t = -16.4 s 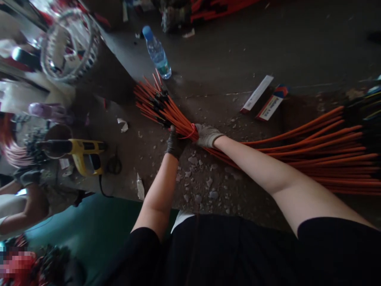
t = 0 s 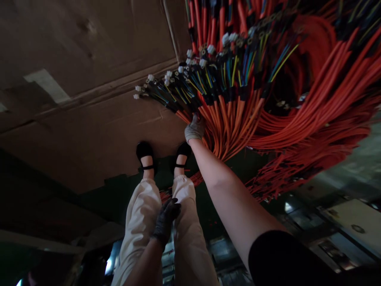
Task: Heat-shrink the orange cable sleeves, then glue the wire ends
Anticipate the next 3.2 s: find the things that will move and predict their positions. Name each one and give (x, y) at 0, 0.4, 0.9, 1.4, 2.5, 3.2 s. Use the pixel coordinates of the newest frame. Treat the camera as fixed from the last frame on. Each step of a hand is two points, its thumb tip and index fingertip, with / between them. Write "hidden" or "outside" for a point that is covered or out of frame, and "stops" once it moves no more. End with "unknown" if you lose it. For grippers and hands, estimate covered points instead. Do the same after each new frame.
bundle of orange cables: (219, 145) (224, 139) (222, 141) (218, 144) (216, 143) (217, 141)
left hand: (169, 194)/(173, 198) (168, 186)/(174, 188) (176, 194)/(178, 197) (176, 198)/(178, 197) (175, 196)/(175, 195) (175, 195)/(175, 194)
right hand: (192, 124)/(194, 113) (208, 117)/(210, 108) (217, 116)/(218, 112) (208, 118)/(208, 114) (224, 109)/(224, 110) (232, 102)/(237, 100)

